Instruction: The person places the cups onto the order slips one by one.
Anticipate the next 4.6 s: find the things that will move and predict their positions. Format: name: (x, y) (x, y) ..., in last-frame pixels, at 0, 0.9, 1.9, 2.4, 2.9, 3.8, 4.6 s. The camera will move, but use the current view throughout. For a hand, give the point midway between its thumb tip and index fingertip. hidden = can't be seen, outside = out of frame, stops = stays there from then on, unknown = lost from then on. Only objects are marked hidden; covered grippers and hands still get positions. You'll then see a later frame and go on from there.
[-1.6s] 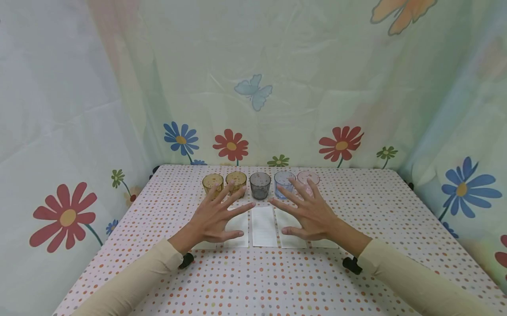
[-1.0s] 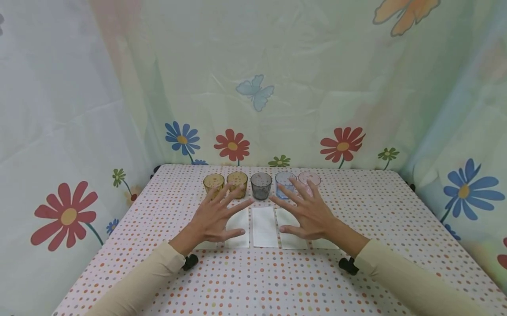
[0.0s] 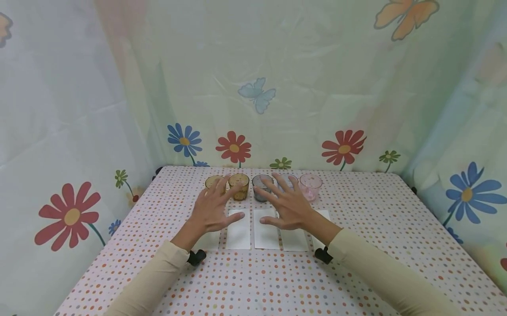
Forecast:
left hand: (253, 198) (234, 189) (219, 185) (216, 186) (210, 185) stops
right hand: (268, 203) (254, 194) (243, 191) (236, 186) (231, 179) (225, 181) (225, 183)

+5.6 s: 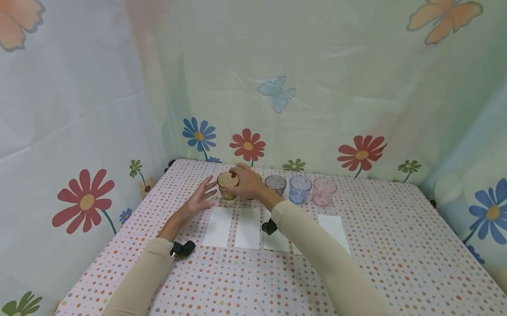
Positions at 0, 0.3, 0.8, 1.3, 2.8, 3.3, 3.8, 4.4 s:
amber glass cup: (228, 185) (227, 186) (227, 190) (222, 201) (219, 213) stops
left hand: (224, 187) (223, 188) (224, 192) (225, 198) (228, 206) (232, 209) stops
right hand: (237, 180) (236, 182) (237, 186) (230, 196) (228, 208) (235, 198) (244, 189) (253, 181)

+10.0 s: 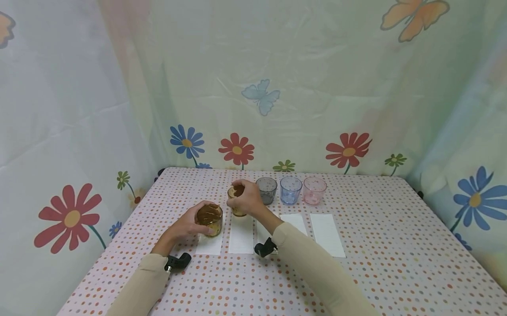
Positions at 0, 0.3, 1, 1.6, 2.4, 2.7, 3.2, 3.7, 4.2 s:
amber glass cup: (238, 200) (239, 202) (239, 211) (240, 216) stops
right hand: (241, 194) (241, 197) (242, 205) (242, 211) (242, 215) (241, 216) (243, 206) (249, 198) (263, 191)

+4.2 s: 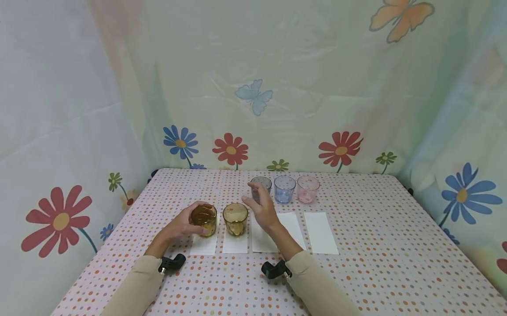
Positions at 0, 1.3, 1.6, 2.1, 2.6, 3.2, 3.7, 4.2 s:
right hand: (257, 190) (273, 183) (275, 183) (275, 182) (275, 181) (271, 182) stops

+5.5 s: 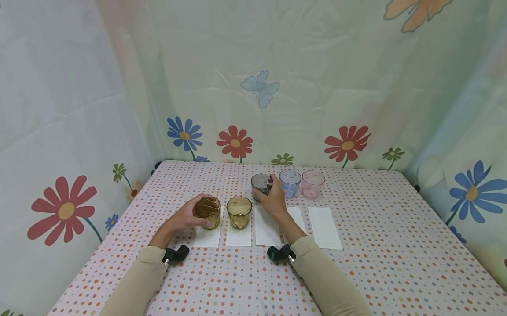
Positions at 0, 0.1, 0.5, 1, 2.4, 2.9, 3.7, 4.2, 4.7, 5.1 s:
gray glass cup: (261, 186) (262, 186) (262, 187) (264, 186) (268, 195) (268, 198) (267, 205) (266, 208) stops
right hand: (274, 181) (274, 181) (273, 181) (274, 180) (276, 189) (276, 193) (277, 200) (275, 204) stops

